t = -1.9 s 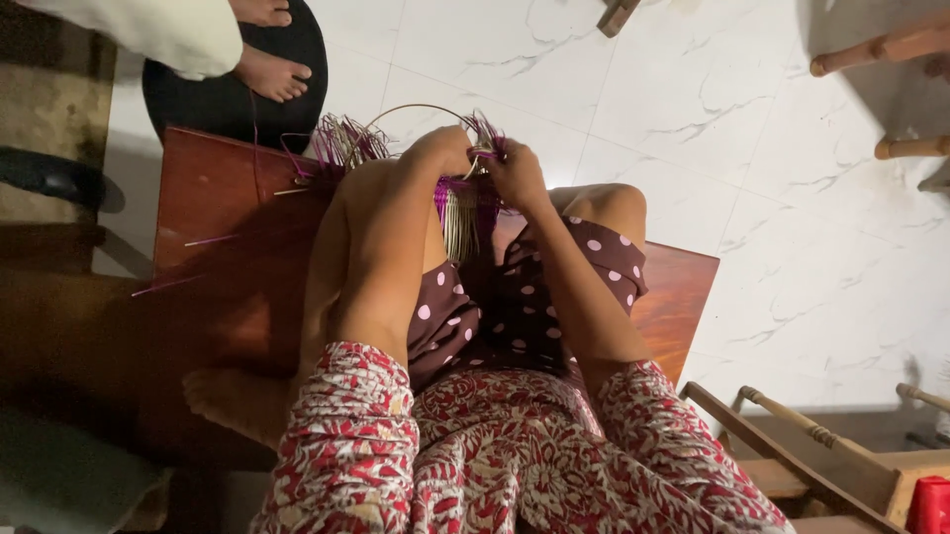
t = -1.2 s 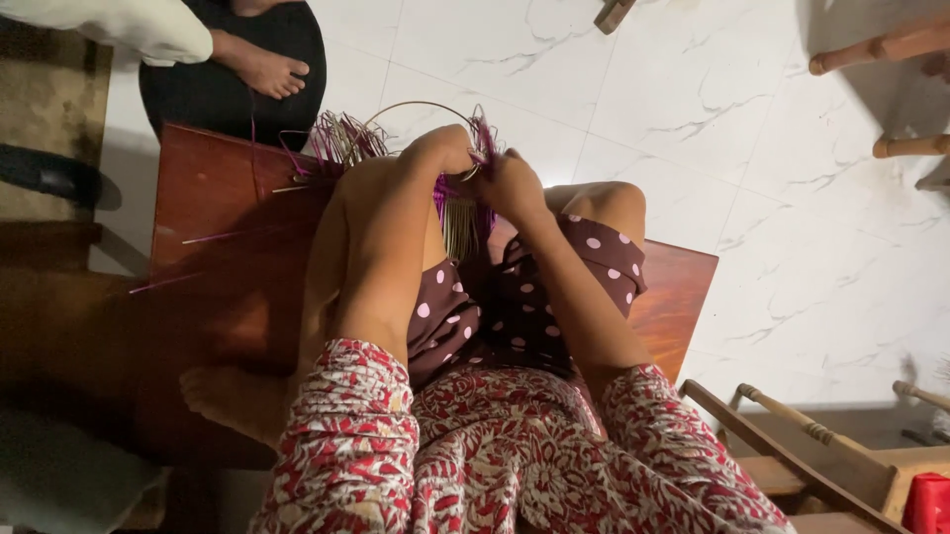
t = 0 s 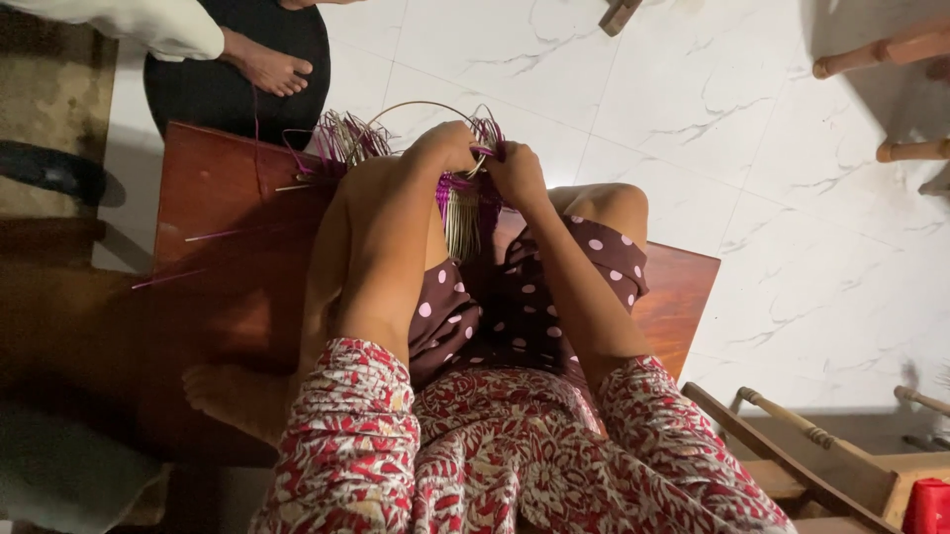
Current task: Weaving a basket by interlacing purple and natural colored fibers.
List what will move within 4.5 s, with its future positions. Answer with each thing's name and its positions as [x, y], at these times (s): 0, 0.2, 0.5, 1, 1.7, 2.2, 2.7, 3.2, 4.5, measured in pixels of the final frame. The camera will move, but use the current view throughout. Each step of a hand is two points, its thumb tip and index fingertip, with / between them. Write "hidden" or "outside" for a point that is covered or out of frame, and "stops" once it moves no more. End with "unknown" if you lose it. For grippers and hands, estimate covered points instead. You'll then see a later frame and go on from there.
right hand: [481, 164]/[488, 163] [482, 161]/[488, 158] [482, 182]/[489, 180] [480, 166]/[488, 174] [485, 182]/[491, 178] [485, 163]/[490, 165] [488, 162]/[496, 163] [489, 180]/[500, 175] [491, 181]/[495, 177]

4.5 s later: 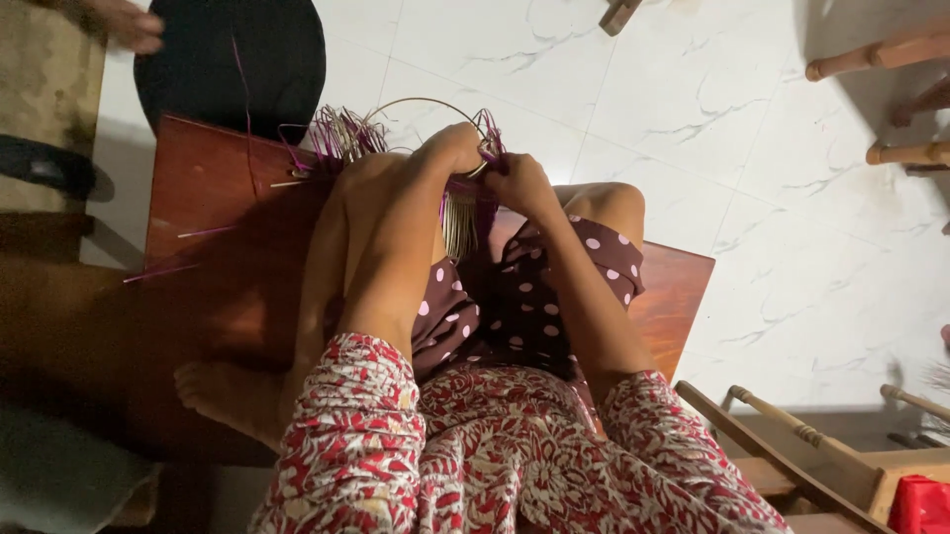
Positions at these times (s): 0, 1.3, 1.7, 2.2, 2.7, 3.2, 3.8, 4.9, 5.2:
left hand: [478, 161]/[471, 150] [481, 159]/[478, 155] [478, 164]/[475, 157] [478, 157]/[485, 160] [491, 155]/[488, 149] [486, 139]/[500, 129] [484, 123]/[480, 125] [476, 91]/[474, 97] [493, 72]/[491, 72]
right hand: [489, 180]/[493, 177] [493, 174]/[499, 171] [495, 168]/[501, 171] [503, 162]/[508, 156] [493, 171]/[500, 171] [459, 187]/[468, 174] [471, 195]/[488, 178] [523, 187]/[518, 168] [512, 176]/[517, 168]

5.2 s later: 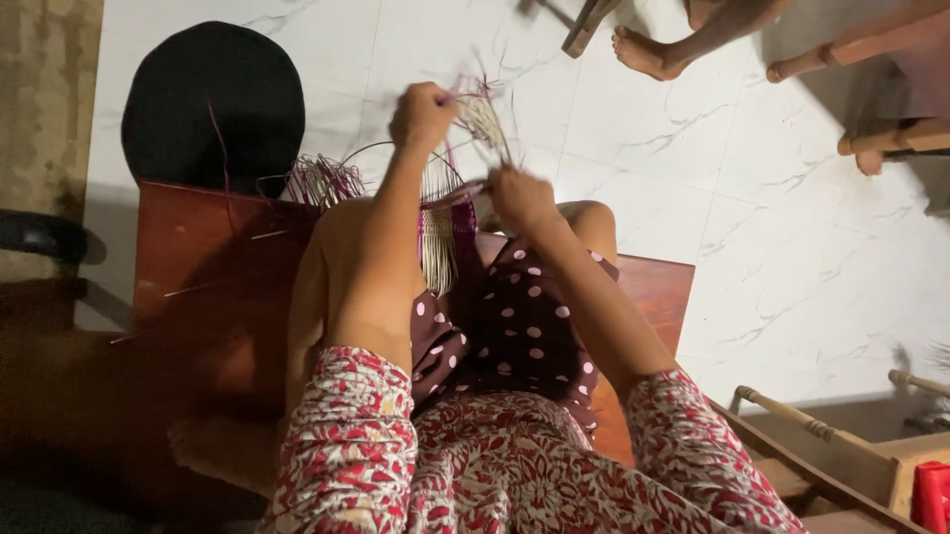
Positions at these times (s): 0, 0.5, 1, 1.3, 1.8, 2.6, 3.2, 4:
left hand: [455, 105]/[453, 106] [461, 77]/[458, 86] [462, 69]/[445, 57] [497, 229]/[491, 211] [486, 184]/[485, 203] [466, 170]/[471, 174] [468, 183]/[476, 184] [479, 173]/[485, 177]
right hand: [483, 201]/[488, 193] [537, 132]/[521, 126] [509, 218]/[509, 223] [533, 226]/[525, 220] [459, 200]/[462, 182] [473, 182]/[474, 193] [478, 178]/[479, 185] [470, 178]/[468, 181]

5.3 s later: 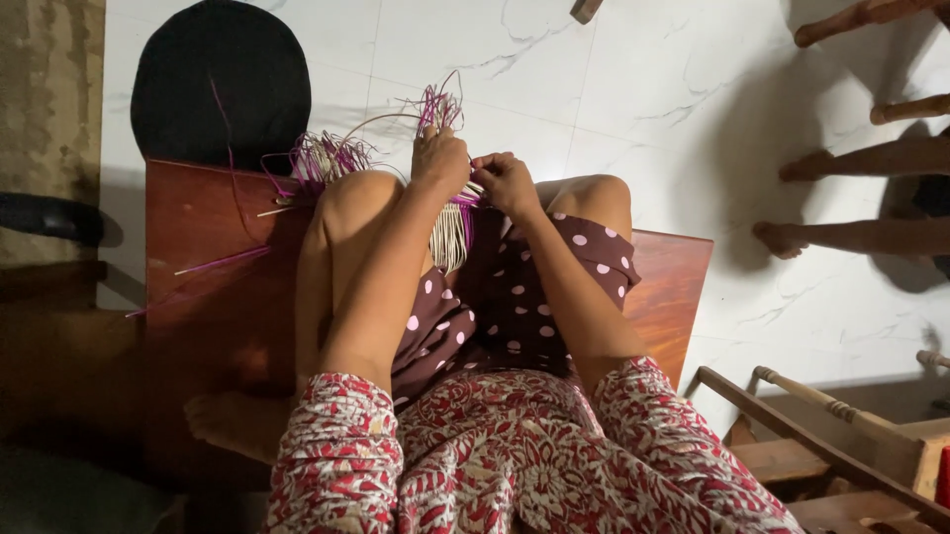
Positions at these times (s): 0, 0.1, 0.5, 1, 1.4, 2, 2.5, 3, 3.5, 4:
left hand: [463, 164]/[458, 164] [462, 163]/[458, 165] [460, 160]/[458, 163] [460, 159]/[458, 162] [461, 157]/[459, 162] [469, 152]/[457, 157] [500, 139]/[503, 152] [468, 98]/[479, 78] [461, 94]/[468, 96] [481, 156]/[468, 150]
right hand: [468, 175]/[467, 168] [468, 177]/[466, 170] [473, 173]/[476, 169] [473, 172]/[471, 163] [469, 174]/[467, 167] [473, 172]/[474, 159] [485, 161]/[484, 167] [470, 151]/[475, 168] [470, 154]/[465, 161] [462, 164]/[456, 163]

